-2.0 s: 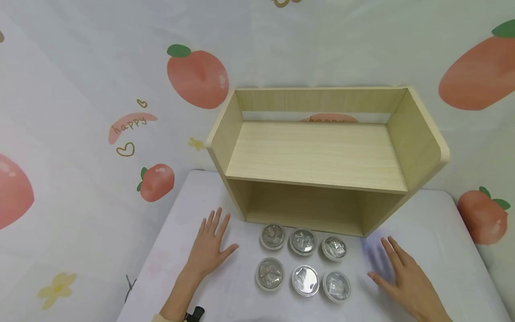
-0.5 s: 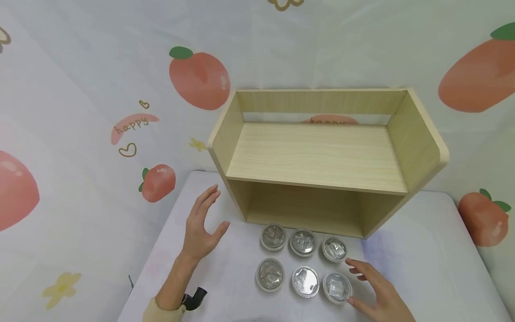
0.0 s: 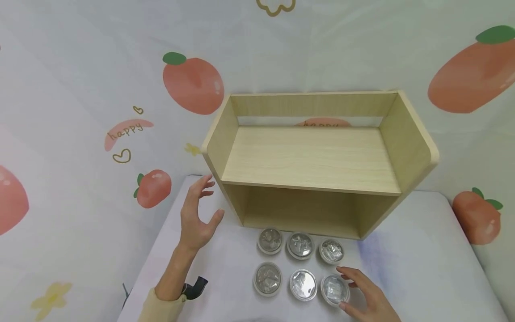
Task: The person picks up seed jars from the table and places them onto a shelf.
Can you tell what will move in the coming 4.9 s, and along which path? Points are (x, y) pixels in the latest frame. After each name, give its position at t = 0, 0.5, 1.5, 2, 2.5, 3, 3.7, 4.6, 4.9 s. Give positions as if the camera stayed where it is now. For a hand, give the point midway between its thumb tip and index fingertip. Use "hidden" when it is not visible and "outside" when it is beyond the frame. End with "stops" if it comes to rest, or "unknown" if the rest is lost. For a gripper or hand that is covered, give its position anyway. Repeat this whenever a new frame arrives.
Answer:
clear seed jar with foil lid: (335, 290) (335, 290) (339, 283) (348, 270) (348, 262) (346, 252) (339, 237) (321, 207) (315, 191)
left hand: (211, 194) (211, 183) (209, 166) (208, 154) (210, 145) (210, 140) (209, 134) stops
right hand: (338, 290) (334, 291) (338, 284) (347, 271) (347, 263) (345, 252) (338, 238) (319, 207) (314, 191)

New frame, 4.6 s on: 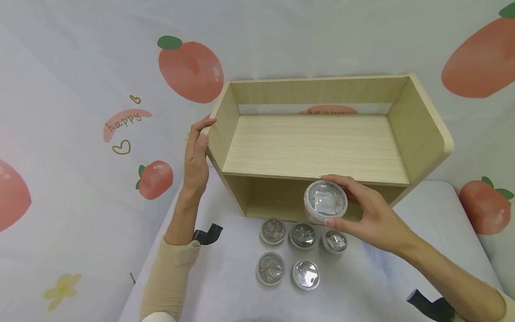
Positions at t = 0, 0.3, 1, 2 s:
clear seed jar with foil lid: (325, 202) (319, 186) (300, 156) (262, 137)
right hand: (323, 201) (318, 185) (299, 152) (259, 132)

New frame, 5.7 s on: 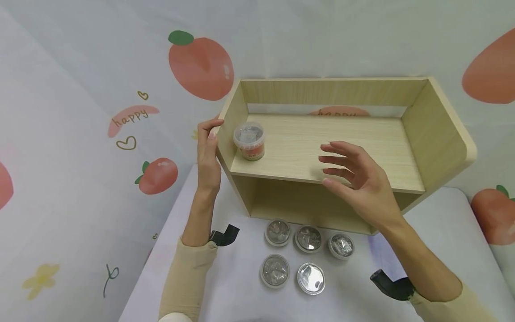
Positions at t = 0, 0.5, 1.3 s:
right hand: (327, 164) (348, 182) unknown

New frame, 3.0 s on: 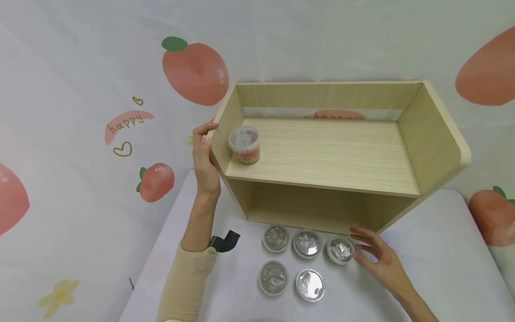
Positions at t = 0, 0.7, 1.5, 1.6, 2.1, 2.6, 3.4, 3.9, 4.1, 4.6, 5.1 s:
clear seed jar with foil lid: (340, 250) (340, 250) (340, 251) (340, 251) (340, 250) (342, 247) (343, 243) (343, 241) (340, 242) (333, 225) (327, 204)
right hand: (353, 245) (347, 250) (340, 250) (340, 250) (339, 250) (341, 247) (341, 244) (342, 243) (340, 243) (332, 227) (327, 202)

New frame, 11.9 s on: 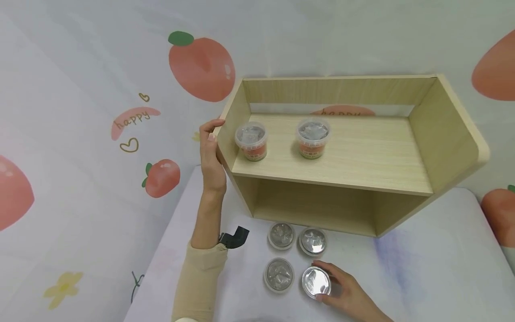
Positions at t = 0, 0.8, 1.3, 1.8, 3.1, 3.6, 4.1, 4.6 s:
clear seed jar with foil lid: (316, 283) (317, 282) (328, 271) (339, 258) (364, 207) (376, 179) (375, 155) (374, 139)
right hand: (313, 282) (312, 284) (323, 272) (337, 260) (367, 209) (380, 179) (377, 152) (379, 136)

